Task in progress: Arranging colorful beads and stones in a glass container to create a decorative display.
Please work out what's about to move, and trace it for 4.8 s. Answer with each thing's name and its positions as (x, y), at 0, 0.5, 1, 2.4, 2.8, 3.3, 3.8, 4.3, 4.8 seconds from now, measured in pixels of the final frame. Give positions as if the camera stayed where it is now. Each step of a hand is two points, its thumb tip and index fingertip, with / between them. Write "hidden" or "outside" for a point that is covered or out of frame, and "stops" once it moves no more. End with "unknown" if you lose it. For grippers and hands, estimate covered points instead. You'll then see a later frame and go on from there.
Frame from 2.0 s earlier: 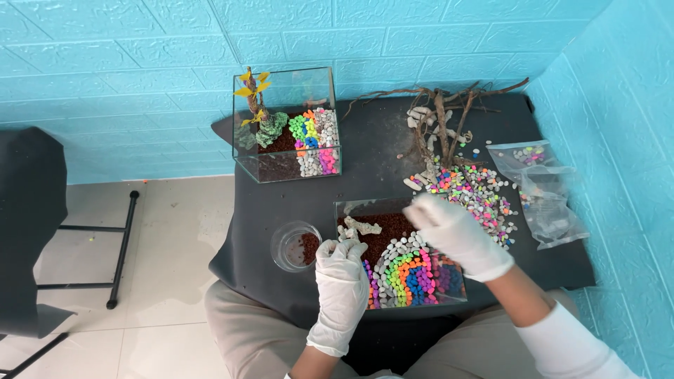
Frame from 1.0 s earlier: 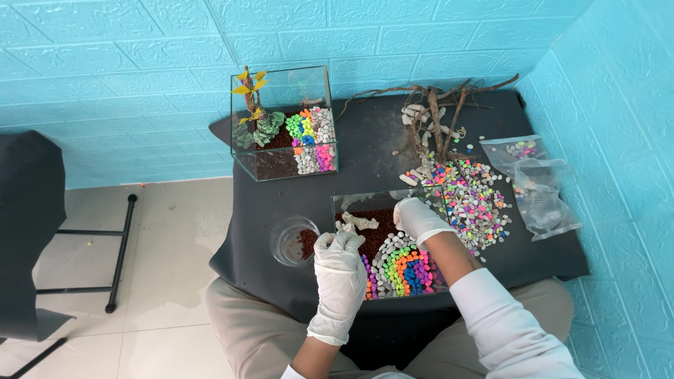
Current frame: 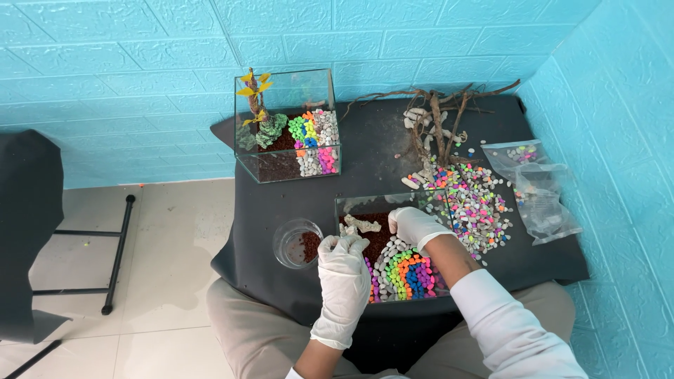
small white pebble: hidden hidden hidden hidden hidden (472, 222) (409, 219) hidden hidden
left hand: (351, 254)/(362, 238) (359, 249)/(366, 256) (352, 255)/(367, 245) (348, 259)/(361, 240) (354, 255)/(364, 241) (360, 250)/(365, 246) (358, 258)/(371, 248) (356, 259)/(365, 240) (359, 256)/(365, 245)
right hand: (394, 234)/(399, 227) (393, 233)/(395, 225) (388, 239)/(395, 234) (391, 238)/(403, 232) (486, 205)/(480, 201) (470, 221)/(473, 223) (419, 225)/(411, 219) (422, 235)/(417, 235) (424, 243)/(423, 241)

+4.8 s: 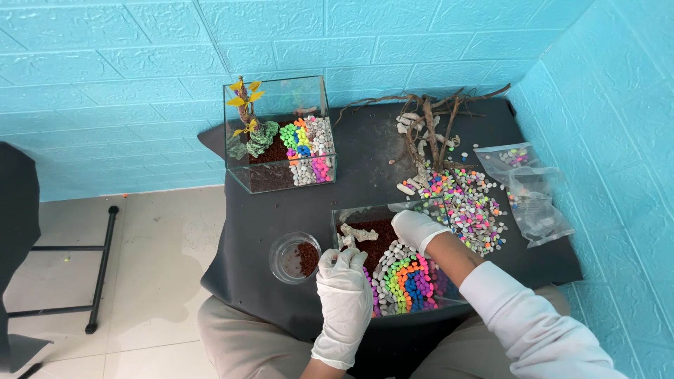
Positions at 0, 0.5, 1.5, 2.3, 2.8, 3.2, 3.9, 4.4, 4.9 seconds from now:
small white pebble: hidden hidden hidden hidden (456, 230) (410, 229) hidden hidden hidden
left hand: (354, 265)/(361, 254) (348, 269)/(358, 251) (355, 256)/(350, 258) (355, 256)/(342, 254) (353, 258)/(348, 257) (345, 272)/(361, 259) stops
right hand: (418, 247)/(417, 245) (416, 242)/(417, 236) (457, 250)/(460, 246) (464, 226)/(460, 223) (455, 232)/(458, 230) (415, 229)/(412, 235) (414, 248)/(406, 244) (414, 250)/(404, 239) (434, 215)/(429, 215)

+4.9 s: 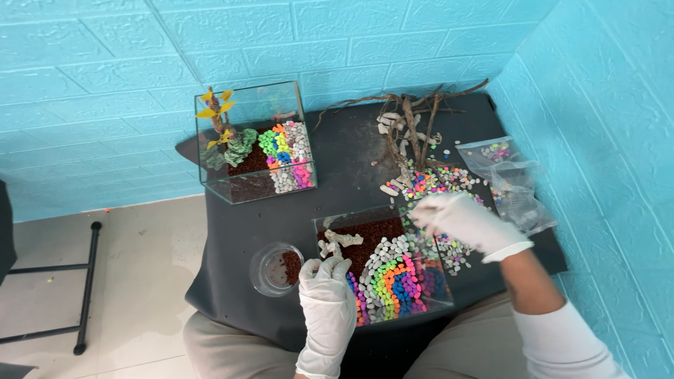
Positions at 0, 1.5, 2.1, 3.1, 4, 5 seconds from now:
left hand: (344, 265)/(341, 266) (333, 279)/(344, 256) (334, 277)/(344, 257) (343, 265)/(346, 273) (344, 261)/(349, 261) (369, 272)/(381, 242)
right hand: (416, 217)/(411, 217) (449, 204)/(446, 205) (404, 234)/(398, 236) (404, 240)/(396, 236) (464, 220)/(459, 211) (460, 222)/(455, 210)

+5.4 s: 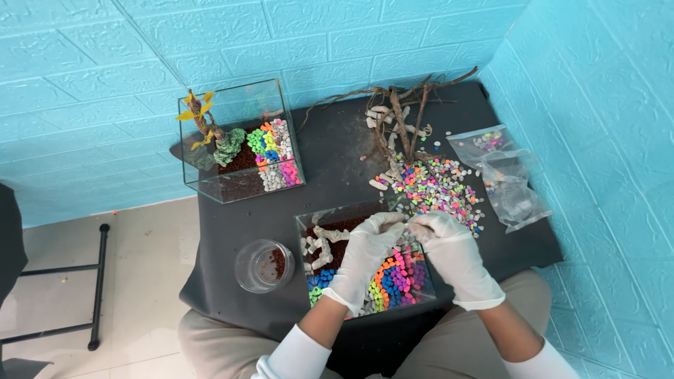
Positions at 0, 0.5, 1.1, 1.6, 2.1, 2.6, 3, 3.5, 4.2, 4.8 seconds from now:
small white pebble: hidden hidden hidden hidden hidden hidden hidden hidden (435, 200) (394, 223)
left hand: (400, 227)/(402, 218) (389, 227)/(387, 228) (387, 224)/(385, 229) (387, 225)/(384, 231) (388, 228)/(384, 228) (389, 234)/(379, 233) (373, 243)/(369, 232) (371, 230)/(365, 231) (392, 218)/(396, 215) (392, 224)/(393, 225)
right hand: (409, 226)/(415, 222) (401, 226)/(411, 207) (400, 225)/(413, 204) (397, 227)/(412, 204) (395, 225)/(410, 202) (405, 225)/(412, 207) (449, 206)/(448, 198) (433, 205)/(438, 197) (432, 205)/(436, 200) (396, 225)/(406, 207)

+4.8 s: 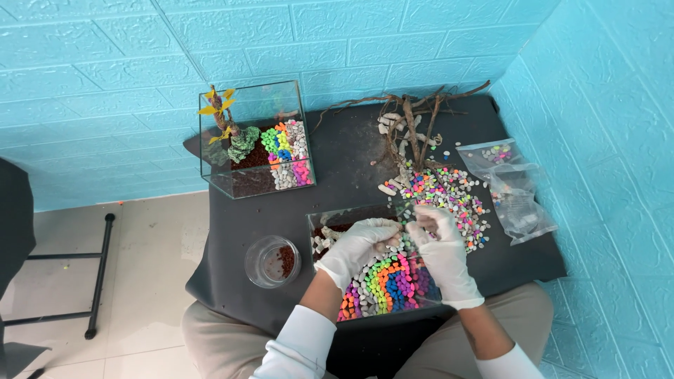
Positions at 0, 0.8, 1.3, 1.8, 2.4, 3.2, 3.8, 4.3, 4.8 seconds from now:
small white pebble: hidden hidden hidden hidden hidden (449, 214) (399, 223) hidden hidden
left hand: (398, 228)/(400, 228) (402, 226)/(400, 229) (402, 228)/(400, 234) (399, 227)/(395, 239) (390, 238)/(378, 237) (399, 225)/(399, 220) (396, 227)/(398, 225) stops
right hand: (404, 227)/(414, 210) (417, 231)/(426, 210) (414, 232)/(423, 209) (418, 230)/(428, 207) (464, 220)/(466, 214) (446, 217)/(450, 214) (403, 226)/(410, 217) (412, 228)/(426, 204) (412, 227)/(426, 203)

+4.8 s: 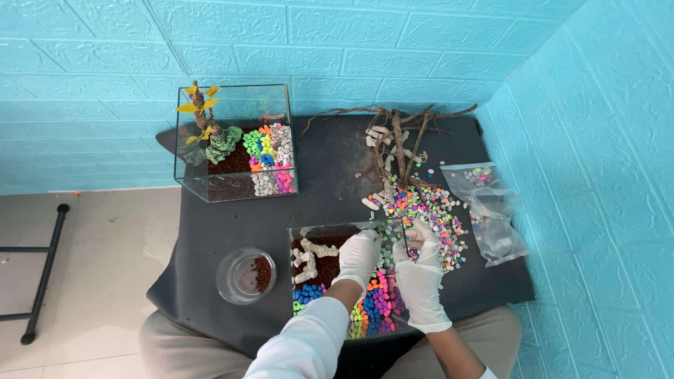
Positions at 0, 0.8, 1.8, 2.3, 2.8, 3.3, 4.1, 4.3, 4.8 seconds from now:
small white pebble: hidden hidden hidden hidden (424, 219) (392, 234) hidden hidden hidden
left hand: (379, 239)/(377, 241) (382, 249)/(376, 246) (344, 276)/(347, 266) (364, 273)/(356, 267) (369, 271)/(360, 261) (393, 240)/(395, 235) (385, 239)/(384, 239) (381, 240)/(381, 241) (372, 243)/(377, 246)
right hand: (399, 246)/(415, 222) (398, 247)/(416, 222) (421, 251)/(427, 239) (424, 222)/(430, 215) (422, 219)/(429, 220) (394, 239)/(400, 234) (404, 240)/(408, 225) stops

